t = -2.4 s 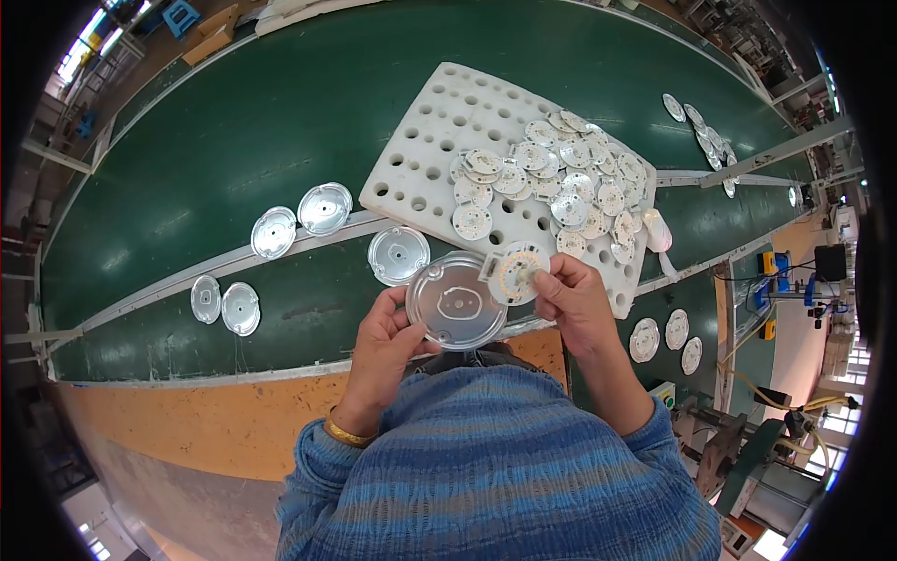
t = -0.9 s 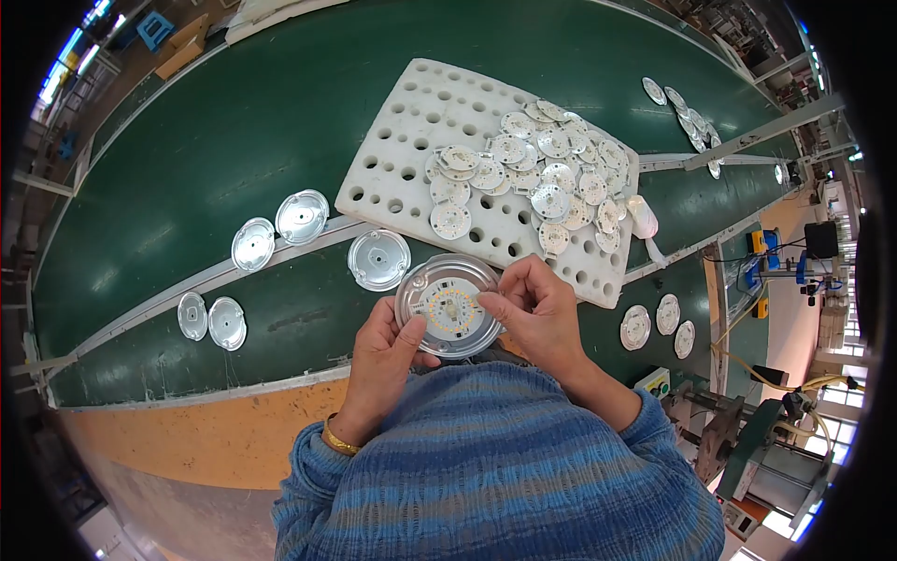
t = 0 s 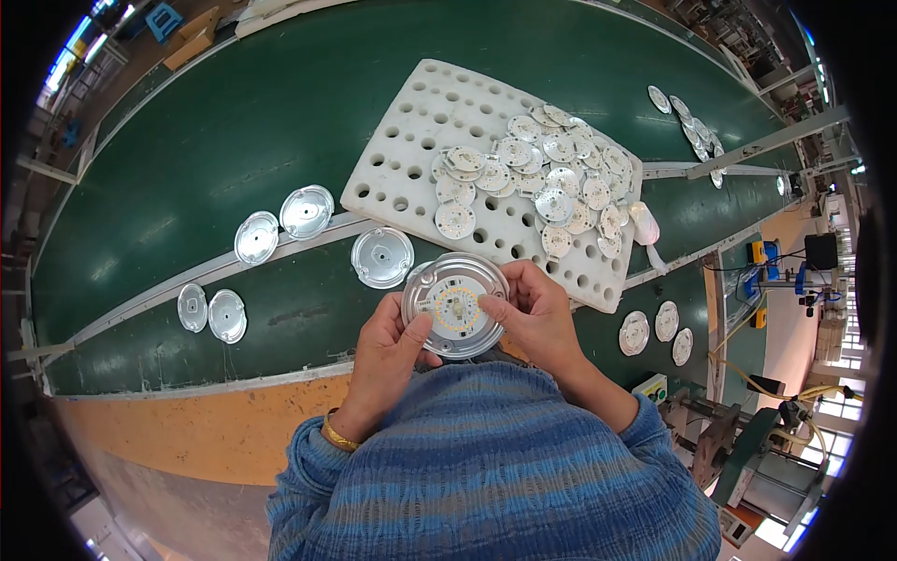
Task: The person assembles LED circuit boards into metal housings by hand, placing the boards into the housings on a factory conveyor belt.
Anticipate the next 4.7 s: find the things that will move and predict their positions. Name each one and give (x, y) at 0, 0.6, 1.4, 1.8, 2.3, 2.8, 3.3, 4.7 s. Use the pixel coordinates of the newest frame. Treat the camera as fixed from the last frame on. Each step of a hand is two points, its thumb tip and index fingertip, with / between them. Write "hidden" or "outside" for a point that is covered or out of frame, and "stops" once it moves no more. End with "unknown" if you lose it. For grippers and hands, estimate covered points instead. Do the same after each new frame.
round silver metal housing: (455, 306) (458, 307) (462, 307) (459, 308) (457, 306) (464, 308) (569, 302) (684, 284)
round white LED board: (457, 309) (458, 310) (462, 308) (459, 310) (457, 308) (463, 309) (568, 304) (684, 284)
left hand: (427, 312)/(430, 301) (428, 314)/(429, 304) (433, 315)/(433, 303) (431, 316)/(432, 305) (431, 314)/(431, 303) (428, 310)/(436, 303) (481, 292)/(484, 292) (495, 289)/(469, 286)
right hand: (485, 300)/(492, 286) (484, 300)/(493, 287) (487, 302)/(495, 287) (486, 302)/(493, 287) (485, 299)/(492, 289) (492, 300)/(496, 288) (598, 295)/(588, 296) (695, 310)/(694, 311)

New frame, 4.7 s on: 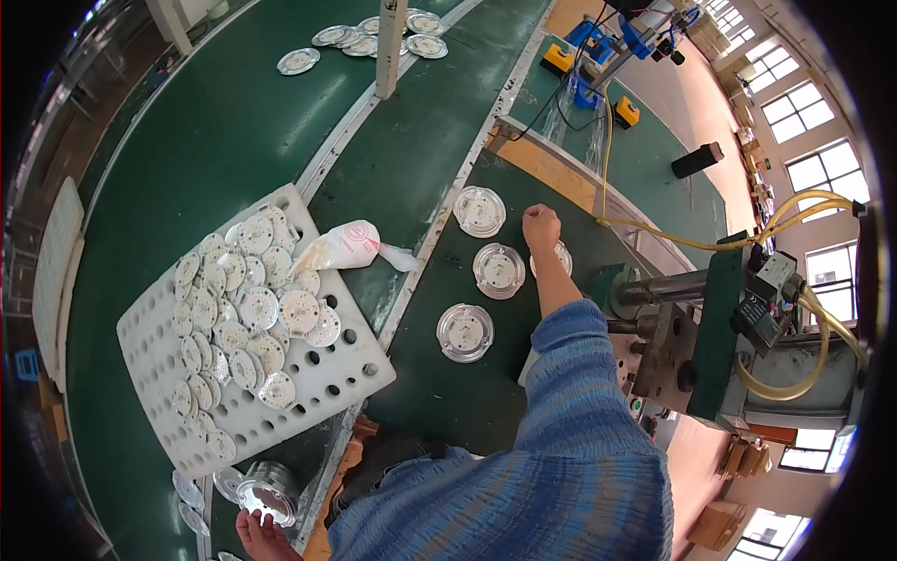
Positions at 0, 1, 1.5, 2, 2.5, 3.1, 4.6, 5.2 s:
left hand: (249, 520)/(250, 511) (262, 513)/(248, 500) (236, 519)/(231, 509) (230, 522)/(227, 513) (230, 519)/(226, 509) (232, 522)/(229, 511) outside outside
right hand: (528, 214)/(528, 214) (515, 265)/(510, 268) (483, 427)/(469, 430) (454, 491)/(445, 495) (447, 497)/(433, 497) (410, 468)/(409, 468) (389, 408)/(396, 402) (314, 436)/(314, 432)

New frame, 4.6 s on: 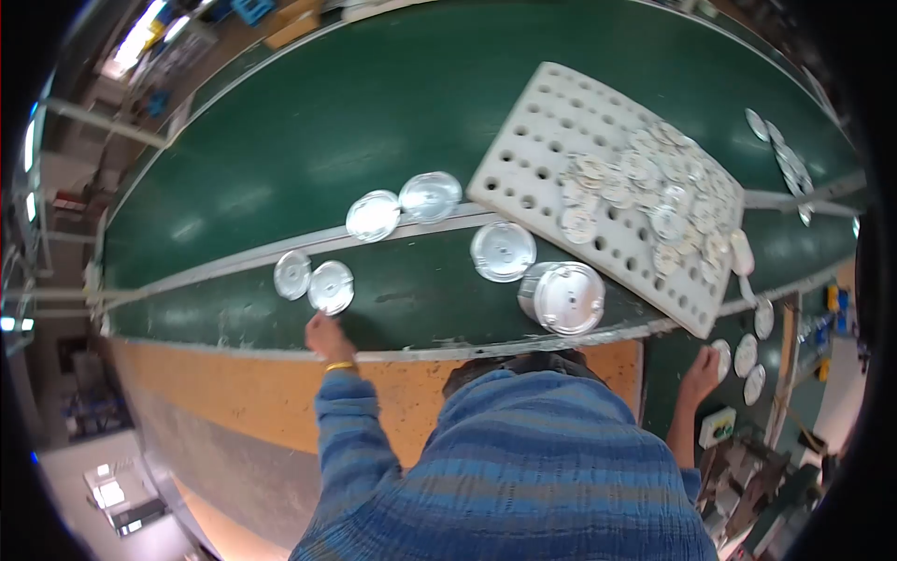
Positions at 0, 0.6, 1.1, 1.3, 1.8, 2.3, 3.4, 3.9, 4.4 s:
round silver metal housing: (331, 288) (331, 288) (332, 286) (336, 291) (353, 273) (588, 246) (644, 278) (665, 280) (671, 280)
round white LED board: (667, 259) (667, 259) (668, 254) (668, 258) (668, 275) (688, 279) (699, 261) (710, 271) (673, 285)
left hand: (324, 313)/(326, 314) (310, 301)/(307, 305) (315, 306)/(316, 305) (316, 309)/(317, 309) (357, 309)/(344, 279) (544, 270)/(548, 242) (608, 288)/(596, 240) (635, 292)/(620, 232) (649, 296)/(627, 240)
right hand: (706, 348)/(705, 350) (693, 311)/(695, 310) (660, 263)/(688, 256) (662, 266)/(692, 256) (668, 277)/(675, 260) (707, 275)/(696, 258) (718, 287)/(723, 243) (729, 294)/(740, 255) (698, 307)/(706, 273)

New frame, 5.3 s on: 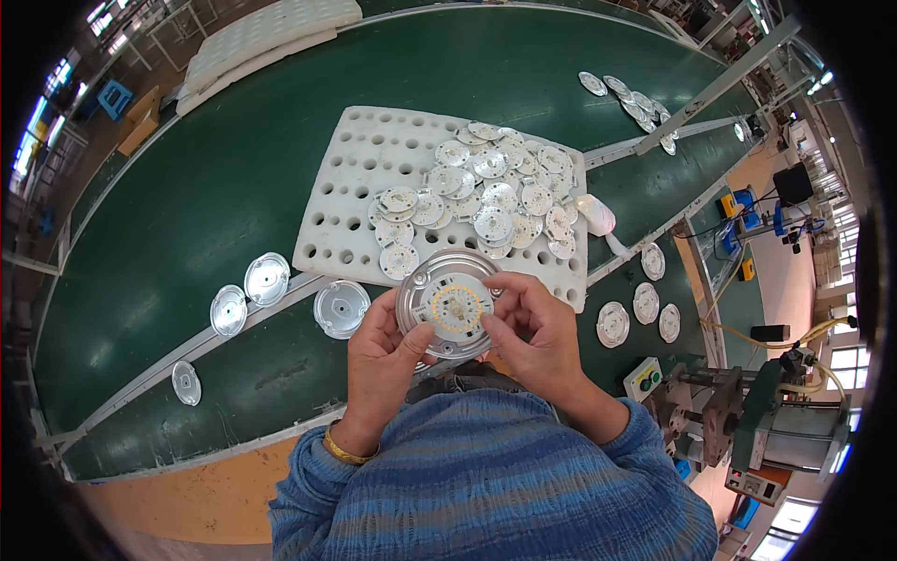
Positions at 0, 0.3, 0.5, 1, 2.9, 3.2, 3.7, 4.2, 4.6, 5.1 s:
round silver metal housing: (451, 303) (449, 305) (450, 308) (455, 312) (454, 312) (453, 312) (456, 315) (457, 317) (461, 313) (605, 271)
round white LED board: (458, 307) (454, 308) (453, 309) (456, 316) (455, 316) (454, 315) (457, 318) (458, 320) (461, 317) (605, 271)
left hand: (430, 325)/(416, 290) (428, 325)/(416, 297) (425, 327)/(416, 299) (430, 330)/(421, 299) (428, 325)/(422, 298) (430, 324)/(422, 298) (433, 328)/(426, 302) (433, 331)/(425, 302) (431, 319)/(437, 298) (470, 289)/(464, 268)
right hand: (489, 320)/(491, 285) (490, 323)/(496, 287) (502, 311)/(515, 278) (483, 306)/(493, 280) unknown

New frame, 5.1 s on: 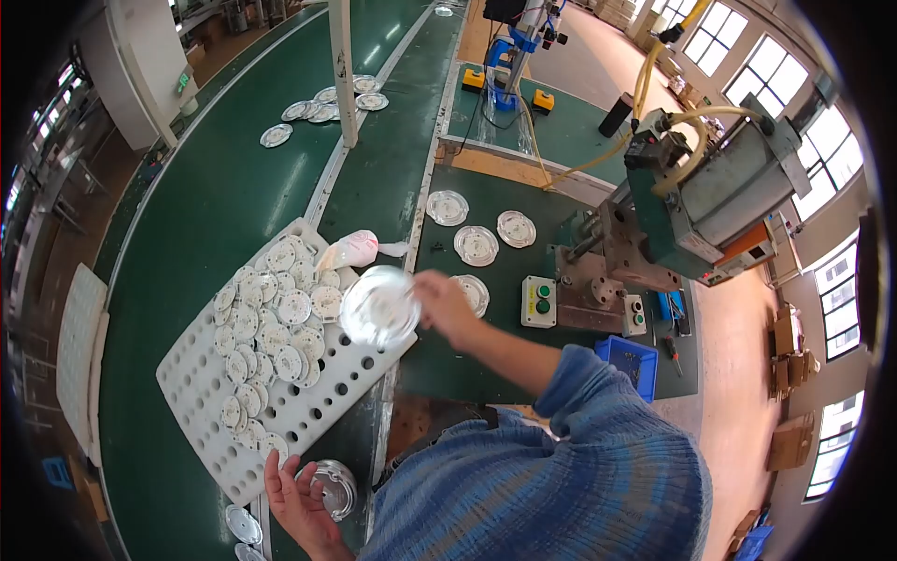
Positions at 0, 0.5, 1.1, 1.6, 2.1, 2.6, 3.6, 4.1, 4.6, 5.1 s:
round silver metal housing: (380, 309) (496, 197) (491, 197) (484, 200) stops
round white LED board: (380, 309) (496, 197) (491, 197) (484, 200) stops
round silver metal housing: (287, 500) (287, 500) (287, 500) (287, 500) (287, 500) (290, 500) (282, 533) (297, 525) stops
round white LED board: (289, 362) (289, 362) (289, 362) (289, 362) (288, 362) (290, 365) (289, 527) (285, 506) (303, 521) (302, 523)
left hand: (279, 473)/(272, 454) (278, 470)/(264, 464) (275, 474)/(261, 473) (266, 517)/(268, 521) (291, 550)/(296, 552) (277, 518)/(279, 521) outside/(276, 551) (288, 556)/(278, 539) stops
right hand: (413, 288)/(407, 288) (514, 190)/(513, 187) (507, 190)/(507, 188) (470, 185)/(469, 185) (289, 376)/(281, 352) (288, 380)/(277, 353) (276, 527)/(274, 520) (269, 507)/(268, 501) (290, 521)/(288, 512) (288, 519)/(279, 509)

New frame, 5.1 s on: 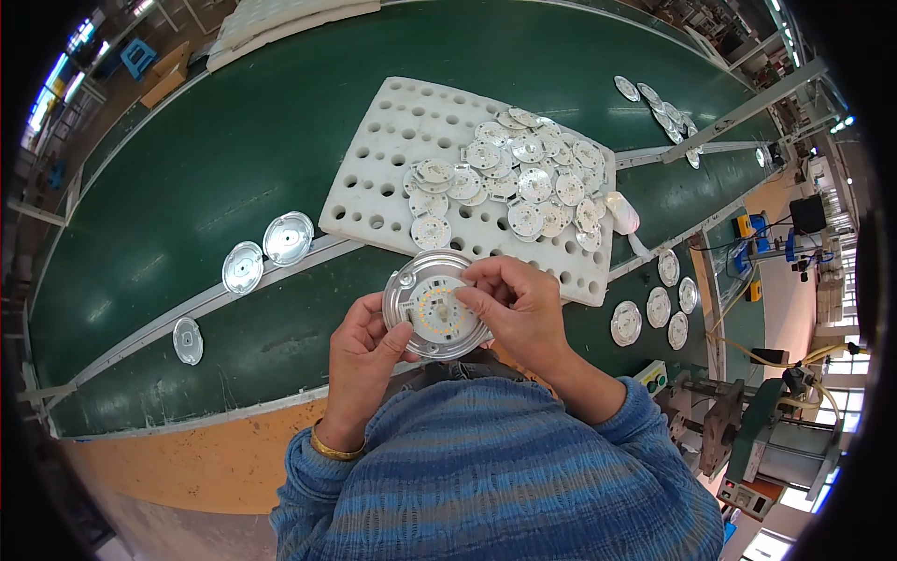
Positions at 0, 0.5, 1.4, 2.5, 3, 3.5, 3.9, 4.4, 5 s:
round silver metal housing: (439, 306) (441, 304) (439, 305) (437, 302) (437, 299) (437, 299) (437, 300) (463, 304) (591, 349)
round white LED board: (440, 310) (442, 308) (439, 308) (436, 303) (437, 302) (436, 302) (436, 303) (463, 306) (591, 349)
right hand: (465, 295)/(469, 278) (471, 308)/(483, 270) (467, 304)/(478, 278) (467, 298)/(479, 274) (466, 297)/(477, 271) (466, 295)/(476, 269) (465, 295)/(476, 272) (509, 290)/(502, 279) (605, 364)/(605, 361)

